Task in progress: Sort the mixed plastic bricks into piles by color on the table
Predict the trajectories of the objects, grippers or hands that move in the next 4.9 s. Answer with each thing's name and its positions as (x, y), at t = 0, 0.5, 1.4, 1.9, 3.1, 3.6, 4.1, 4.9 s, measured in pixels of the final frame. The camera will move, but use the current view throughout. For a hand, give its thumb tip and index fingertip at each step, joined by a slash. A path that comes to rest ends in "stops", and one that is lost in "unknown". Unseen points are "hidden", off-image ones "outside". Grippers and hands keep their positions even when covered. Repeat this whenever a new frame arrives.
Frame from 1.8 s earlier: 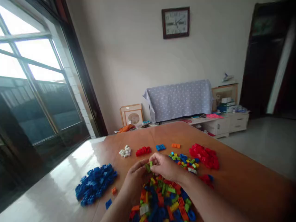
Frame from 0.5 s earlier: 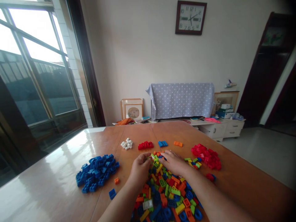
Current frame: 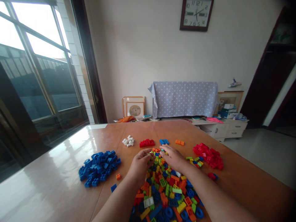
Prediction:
small bunch of lime green bricks: (154, 157) (153, 159) (164, 153) (181, 151) (184, 153) stops
left hand: (154, 154)/(152, 151) (151, 148)/(156, 152) (153, 149)/(162, 153) (147, 147)/(149, 151) (179, 188)/(174, 178) outside/(190, 194) (182, 218)/(180, 188) unknown
right hand: (161, 152)/(159, 147) (152, 163)/(153, 160) (163, 158)/(162, 157) (181, 147)/(181, 151) unknown

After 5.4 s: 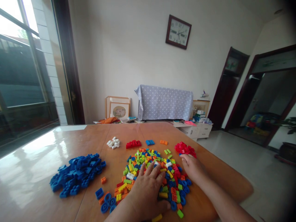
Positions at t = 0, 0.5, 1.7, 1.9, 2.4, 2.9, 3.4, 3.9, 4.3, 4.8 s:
pile of red bricks: (185, 150) (185, 150) (180, 146) (180, 146) (179, 147) (181, 146) (183, 150) (188, 151) stops
right hand: (183, 160)/(179, 158) (181, 158)/(178, 158) (179, 148)/(180, 147) (180, 148)/(180, 146) (179, 147)/(177, 145) (180, 145)/(179, 142) (187, 147)/(185, 149) (187, 157)/(185, 158) (177, 155)/(176, 158) (168, 152)/(168, 155)

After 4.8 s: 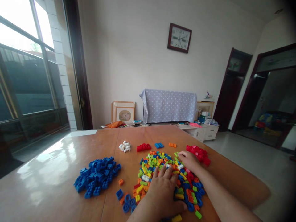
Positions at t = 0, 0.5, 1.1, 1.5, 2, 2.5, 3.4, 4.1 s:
left hand: (189, 207)/(181, 174) (189, 206)/(179, 174) (172, 179)/(175, 168) (175, 179)/(174, 168) (179, 183)/(175, 167) (179, 182)/(173, 167) (181, 184)/(174, 167) (181, 184)/(174, 167)
right hand: (179, 153)/(178, 156) (189, 188)/(186, 167) unknown

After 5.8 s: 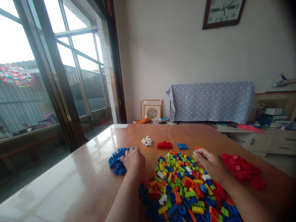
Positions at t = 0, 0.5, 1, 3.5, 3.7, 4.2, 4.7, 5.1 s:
left hand: (138, 154)/(139, 153) (138, 155)/(140, 154) (140, 156)/(142, 154) (153, 160)/(153, 162) (153, 160)/(153, 162) (154, 159)/(153, 161) (155, 159)/(154, 161) (157, 160)/(156, 162)
right hand: (195, 154)/(194, 157) (202, 150)/(200, 151) (215, 147)/(213, 148) (199, 159)/(202, 160) (200, 160)/(205, 162) (200, 158)/(203, 160) (204, 148)/(206, 151) (193, 145)/(199, 145)

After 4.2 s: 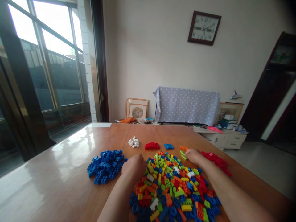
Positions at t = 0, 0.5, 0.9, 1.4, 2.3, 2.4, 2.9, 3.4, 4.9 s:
small bunch of orange bricks: (184, 148) (184, 148) (182, 146) (181, 145) (177, 146) (176, 146) (178, 146) hidden (129, 157)
left hand: (144, 162)/(142, 164) (145, 162)/(143, 164) (147, 163)/(145, 165) (148, 163)/(146, 164) (148, 163)/(147, 164) (149, 163)/(147, 164) (145, 152)/(143, 154) (113, 143)/(116, 143) (112, 145)/(116, 145)
right hand: (184, 157)/(187, 158) (187, 148)/(189, 150) (178, 145)/(183, 145) (180, 148)/(182, 147) (178, 148)/(177, 147) (178, 148)/(177, 148) (179, 146)/(179, 147) (149, 146)/(149, 147) (134, 158)/(133, 151)

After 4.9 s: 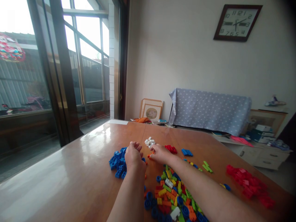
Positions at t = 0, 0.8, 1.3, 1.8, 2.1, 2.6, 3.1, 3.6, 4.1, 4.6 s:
small bunch of orange bricks: (149, 157) (149, 158) (149, 161) (152, 165) (173, 150) (212, 160) (212, 160) hidden hidden hidden
left hand: (133, 142)/(136, 142) (137, 142)/(137, 142) (138, 142)/(137, 142) (141, 142)/(140, 142) (143, 142)/(142, 141) (145, 142)/(144, 141) stops
right hand: (151, 158)/(150, 151) (150, 165)/(148, 160) (150, 167)/(148, 162) (152, 169)/(152, 165) (172, 155)/(170, 153) (206, 159)/(209, 160) unknown

